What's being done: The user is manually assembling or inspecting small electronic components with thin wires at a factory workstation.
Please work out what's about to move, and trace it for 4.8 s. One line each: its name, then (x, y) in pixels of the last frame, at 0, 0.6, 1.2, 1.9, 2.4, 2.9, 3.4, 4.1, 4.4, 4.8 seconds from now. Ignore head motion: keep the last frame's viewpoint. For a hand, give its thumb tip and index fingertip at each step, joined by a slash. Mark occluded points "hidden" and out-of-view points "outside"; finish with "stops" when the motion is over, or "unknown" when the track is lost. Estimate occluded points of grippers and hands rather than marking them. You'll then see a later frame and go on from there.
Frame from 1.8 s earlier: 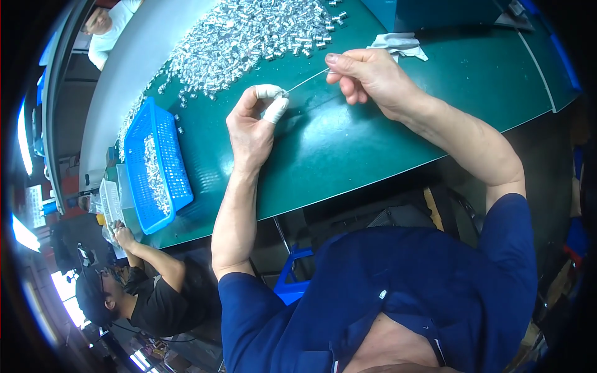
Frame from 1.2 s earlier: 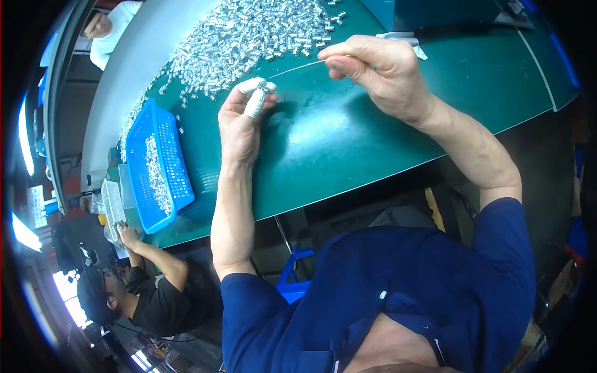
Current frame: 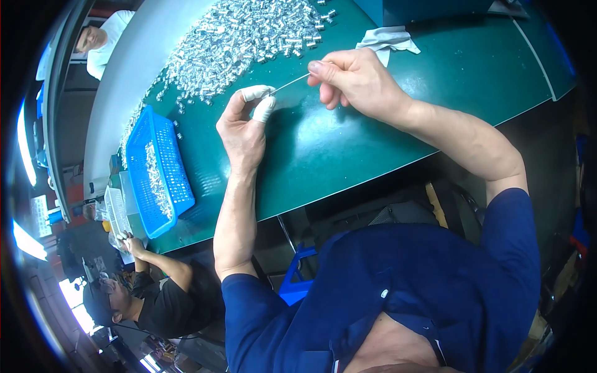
thin wire tool with loop handle: (300, 78) (297, 76) (302, 76) (305, 87) (303, 87) (302, 91) (303, 89) (302, 84) (303, 80) (302, 90)
right hand: (313, 72)/(314, 84) (325, 77)/(312, 63) (314, 63)/(314, 67) (312, 79)/(313, 78) (315, 85)/(316, 86) (309, 81)/(316, 95) (312, 86)/(319, 90) (312, 81)/(315, 75) (314, 81)/(321, 80) (311, 80)/(319, 95)

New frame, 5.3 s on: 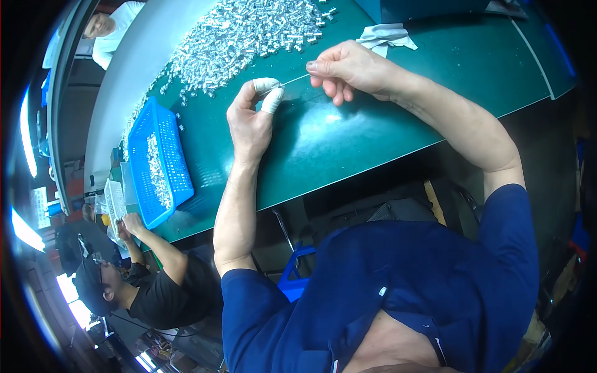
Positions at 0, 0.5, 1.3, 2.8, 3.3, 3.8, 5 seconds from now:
right hand: (310, 72)/(319, 83) (311, 73)/(319, 85) (311, 77)/(317, 73) (308, 69)/(316, 82) (312, 69)/(320, 72) (311, 73)/(309, 70) (306, 73)/(312, 70)

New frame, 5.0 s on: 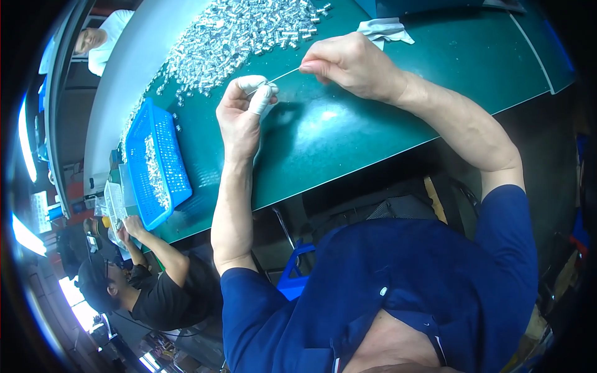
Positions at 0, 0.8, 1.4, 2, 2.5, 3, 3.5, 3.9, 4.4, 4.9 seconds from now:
thin wire tool with loop handle: (291, 72) (289, 67) (285, 68) (311, 32) (288, 71) stops
small silver metal component: (266, 84) (259, 77) (259, 77) (220, 79) (252, 85) (254, 84) (252, 78) (260, 81) (267, 82) (266, 82)
left hand: (267, 89)/(263, 81) (254, 79)/(254, 73) (253, 81)/(257, 75) (222, 83)/(220, 76) (261, 86)/(249, 80) (265, 87)/(250, 81) (251, 84)/(246, 72) (262, 88)/(254, 77) (271, 89)/(263, 81) (270, 89)/(261, 80)
right hand: (302, 70)/(308, 68) (304, 58)/(315, 69) (309, 77)/(307, 64) (320, 30)/(326, 52) (312, 63)/(310, 59) (311, 70)/(312, 64) (313, 72)/(312, 67) (310, 66)/(311, 72) (310, 67)/(308, 57) (309, 68)/(310, 61)

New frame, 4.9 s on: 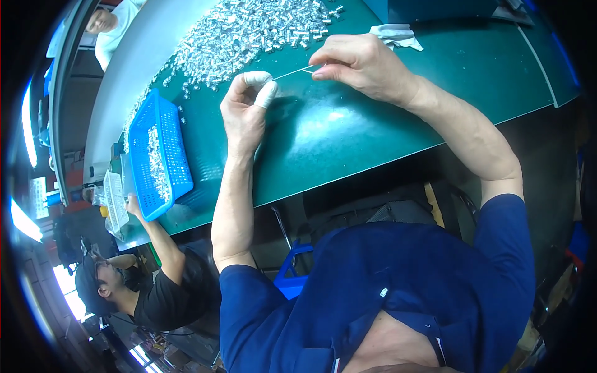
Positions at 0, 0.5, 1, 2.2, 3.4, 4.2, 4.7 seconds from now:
thin wire tool with loop handle: (298, 71) (302, 75) (304, 77) (305, 71) (313, 73) (304, 74) (302, 74)
small silver metal component: (272, 80) (275, 81) (279, 81) (284, 81) (287, 85) (282, 83) (282, 83)
left hand: (276, 87)/(268, 78) (280, 90)/(272, 76) (280, 87)/(277, 77) (288, 87)/(286, 83) (290, 90)/(283, 84) (284, 90)/(281, 82) (284, 89)/(280, 83)
right hand: (317, 68)/(317, 62) (315, 67)/(328, 79) (320, 77)/(315, 67) (317, 62)/(323, 68) (321, 56)/(330, 71) (320, 74)/(320, 65) (315, 70)/(322, 76)

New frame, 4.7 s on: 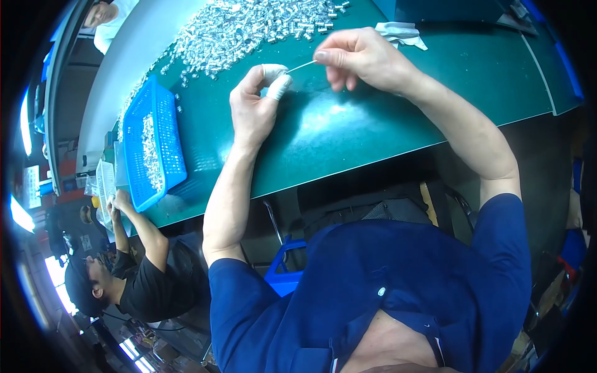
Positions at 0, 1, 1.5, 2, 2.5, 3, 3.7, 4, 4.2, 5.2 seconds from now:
thin wire tool with loop handle: (307, 64) (308, 65) (306, 61) (324, 26) (308, 50) (308, 55) stops
small silver metal component: (285, 73) (284, 72) (279, 66) (276, 67) stops
left hand: (286, 79)/(283, 73) (286, 80)/(280, 72) (281, 73)/(275, 65) (257, 75)/(252, 68) (260, 77)/(255, 68) (268, 76)/(267, 64) (271, 77)/(270, 65) unknown
right hand: (320, 61)/(326, 68) (318, 61)/(328, 71) (321, 53)/(333, 64) (336, 27)/(344, 27) (329, 40)/(336, 47) (327, 49)/(325, 46) (327, 51)/(325, 50) (326, 52)/(325, 50) (326, 52)/(326, 49) (329, 54)/(330, 50)

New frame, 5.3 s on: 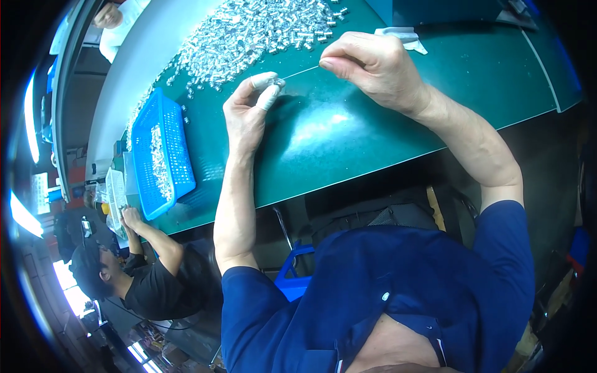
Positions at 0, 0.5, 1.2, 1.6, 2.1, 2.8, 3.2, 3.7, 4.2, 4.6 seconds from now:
thin wire tool with loop handle: (309, 69) (311, 68) (338, 12) (321, 42) (311, 59) (313, 48) (313, 42) (307, 67) stops
small silver metal component: (277, 82) (279, 83) (209, 78) (231, 71) (235, 73) (163, 131) hidden hidden hidden hidden
right hand: (327, 65)/(329, 61) (325, 62)/(327, 68) (356, 10)/(353, 19) (339, 32)/(340, 42) (333, 48)/(336, 57) (341, 36)/(338, 45) (341, 32)/(338, 41) (327, 57)/(329, 65) stops

